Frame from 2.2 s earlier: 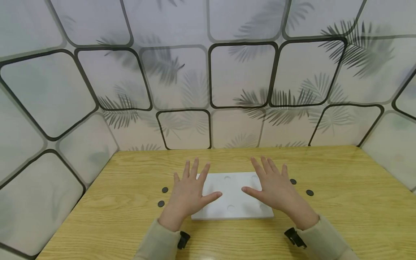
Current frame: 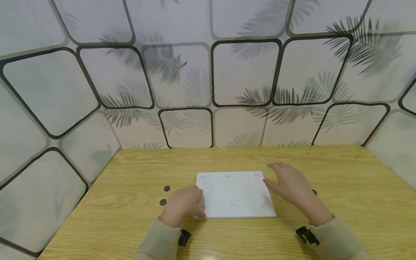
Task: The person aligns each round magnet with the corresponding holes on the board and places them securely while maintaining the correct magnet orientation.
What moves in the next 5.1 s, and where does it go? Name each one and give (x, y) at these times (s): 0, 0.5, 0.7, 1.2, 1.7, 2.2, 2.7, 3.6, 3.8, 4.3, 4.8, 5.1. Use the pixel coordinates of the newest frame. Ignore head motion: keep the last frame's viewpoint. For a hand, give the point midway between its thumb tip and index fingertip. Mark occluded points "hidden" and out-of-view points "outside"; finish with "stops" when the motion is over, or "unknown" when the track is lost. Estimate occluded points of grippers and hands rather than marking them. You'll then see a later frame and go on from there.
right hand: (266, 173) (271, 171) (273, 170) (278, 172) (279, 173) (279, 177) (280, 179) (282, 189) (282, 190) (283, 195) (285, 197) (286, 197)

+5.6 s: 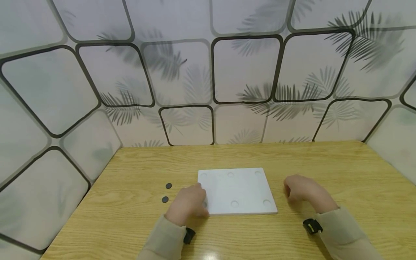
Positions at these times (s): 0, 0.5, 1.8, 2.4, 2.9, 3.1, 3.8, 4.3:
round black magnet: hidden hidden (286, 190) (281, 178) (279, 171) (278, 169) (273, 168) (271, 178)
right hand: (289, 196) (290, 198) (287, 192) (279, 181) (278, 174) (277, 172) (273, 170) (270, 180)

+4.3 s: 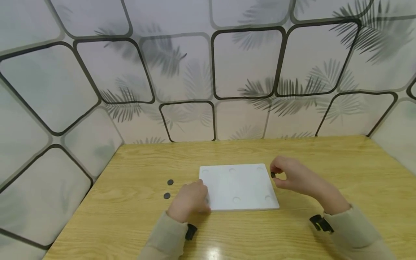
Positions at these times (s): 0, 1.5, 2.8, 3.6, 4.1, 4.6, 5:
round black magnet: (273, 175) (268, 198) stops
left hand: (205, 206) (206, 207) (211, 205) (211, 204) (215, 197) (213, 199) (206, 203)
right hand: (272, 177) (270, 198) (269, 200) (273, 192) (285, 184) (297, 180) (303, 179)

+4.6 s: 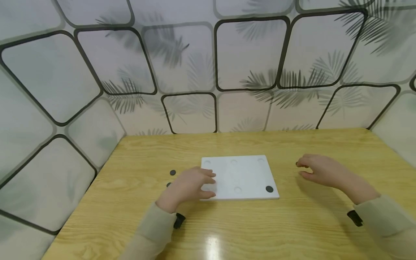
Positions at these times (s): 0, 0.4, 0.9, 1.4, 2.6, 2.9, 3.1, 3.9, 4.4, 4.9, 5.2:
left hand: (215, 190) (208, 194) stops
right hand: (298, 172) (304, 171) (302, 168) (304, 169) (309, 177) stops

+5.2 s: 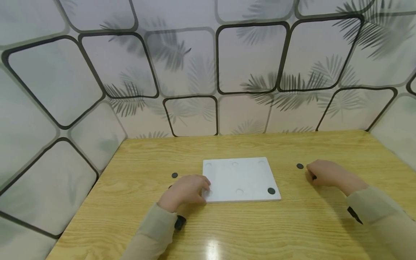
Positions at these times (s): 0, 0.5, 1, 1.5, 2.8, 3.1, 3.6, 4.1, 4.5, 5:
round black magnet: (314, 177) (306, 173) (296, 169) (282, 166) (261, 162) stops
right hand: (313, 178) (304, 174) (296, 170) (282, 167) (260, 163) stops

